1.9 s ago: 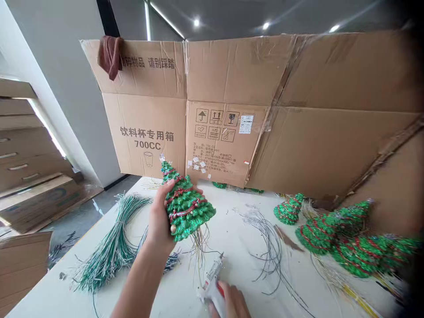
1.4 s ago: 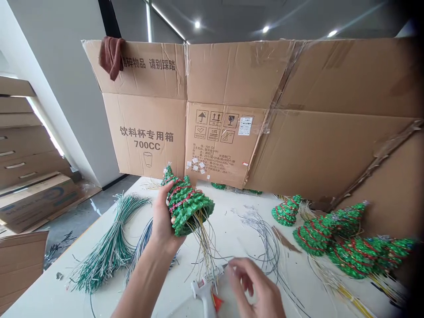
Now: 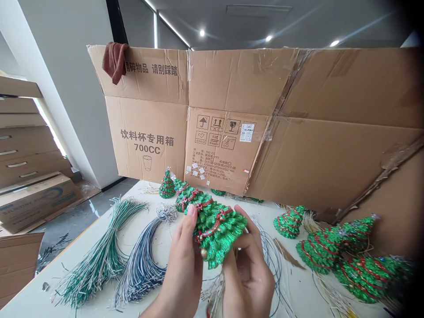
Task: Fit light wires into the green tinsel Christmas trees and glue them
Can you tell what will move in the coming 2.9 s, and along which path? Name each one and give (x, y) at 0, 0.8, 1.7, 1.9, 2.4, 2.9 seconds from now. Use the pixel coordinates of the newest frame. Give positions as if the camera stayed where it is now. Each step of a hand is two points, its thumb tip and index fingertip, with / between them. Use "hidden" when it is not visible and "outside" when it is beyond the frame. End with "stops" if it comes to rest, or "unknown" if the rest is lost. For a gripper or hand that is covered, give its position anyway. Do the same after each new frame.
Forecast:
left hand: (198, 205)/(205, 207) (215, 221)/(210, 213) (215, 222)/(215, 216) (206, 216)/(207, 206) (210, 221)/(204, 205) (216, 230)/(213, 214)
right hand: (223, 237)/(221, 249) (231, 237)/(226, 246) (230, 237)/(225, 249) (229, 234)/(222, 235) (225, 230)/(228, 215) (229, 233)/(224, 231)

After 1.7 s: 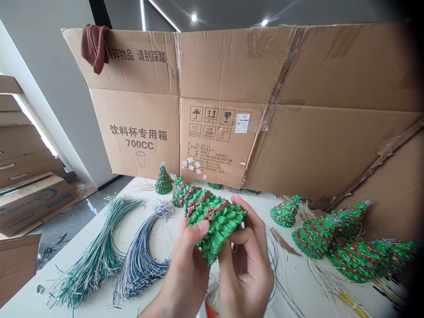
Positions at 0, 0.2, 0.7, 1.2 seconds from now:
left hand: (208, 217)/(209, 210) (197, 212)/(200, 201) (202, 217)/(198, 200) (209, 226)/(207, 209)
right hand: (224, 232)/(218, 244) (222, 229)/(216, 230) (219, 225)/(222, 209) (224, 227)/(218, 226)

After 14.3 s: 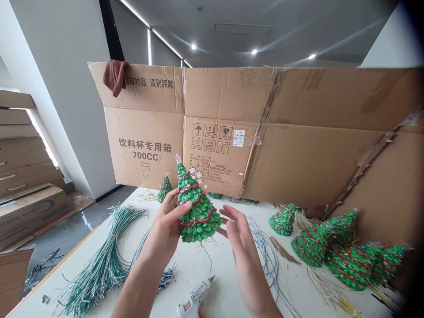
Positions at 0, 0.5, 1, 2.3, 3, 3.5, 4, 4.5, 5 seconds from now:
green tinsel Christmas tree with light wires: (194, 206) (199, 208) (210, 206) (226, 206) (224, 206) (224, 206) (219, 208) stops
left hand: (193, 198)/(189, 188) (197, 201)/(194, 186) (204, 205)/(199, 190) (212, 204)/(203, 193) (213, 213)/(203, 194) (206, 201)/(203, 194) (207, 199)/(200, 195) (203, 199)/(198, 187) (203, 196)/(199, 187)
right hand: (232, 220)/(225, 207) (205, 233)/(214, 200) (212, 230)/(224, 200) (223, 231)/(245, 199) (221, 232)/(242, 198) (220, 229)/(242, 200) (216, 231)/(237, 199) (212, 244)/(238, 198) (214, 242)/(237, 198)

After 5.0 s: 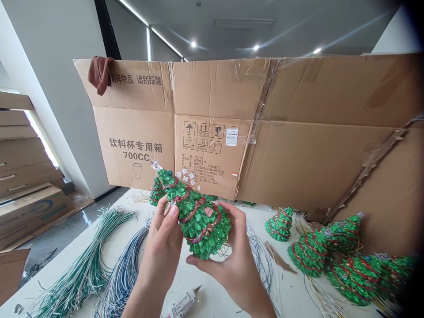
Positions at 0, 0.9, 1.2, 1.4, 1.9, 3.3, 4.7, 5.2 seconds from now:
green tinsel Christmas tree with light wires: (196, 216) (211, 213) (226, 214) (214, 215) (209, 212) (190, 206) (201, 216) (196, 213)
left hand: (177, 203)/(179, 191) (194, 211)/(188, 196) (214, 215)/(206, 196) (200, 206)/(199, 200) (189, 202)/(189, 203) (173, 199)/(182, 201) (182, 201)/(188, 200) (175, 200)/(184, 197)
right hand: (189, 254)/(219, 204) (209, 235)/(226, 201) (228, 229)/(239, 197) (222, 230)/(228, 200) (217, 228)/(237, 193) (302, 222)/(274, 216) (230, 223)/(229, 237) (283, 210)/(279, 216)

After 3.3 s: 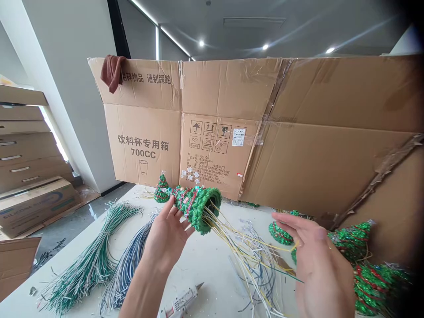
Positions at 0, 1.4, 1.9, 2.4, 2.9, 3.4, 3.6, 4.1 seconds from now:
green tinsel Christmas tree with light wires: (195, 204) (207, 214) (201, 211) (199, 212) (170, 193) (95, 191) (58, 195) (55, 210)
left hand: (179, 196)/(188, 199) (189, 199)/(195, 198) (181, 197)/(190, 195) (180, 198)/(190, 193) (149, 192)/(159, 186) (63, 190)/(82, 188) (11, 196)/(37, 194) (8, 204)/(35, 201)
right hand: (311, 225)/(281, 218) (237, 223)/(235, 236) (291, 212)/(286, 218) (287, 211)/(285, 224) (274, 208)/(268, 221) (213, 213)/(217, 214) (185, 195)/(189, 193) (177, 189)/(181, 187)

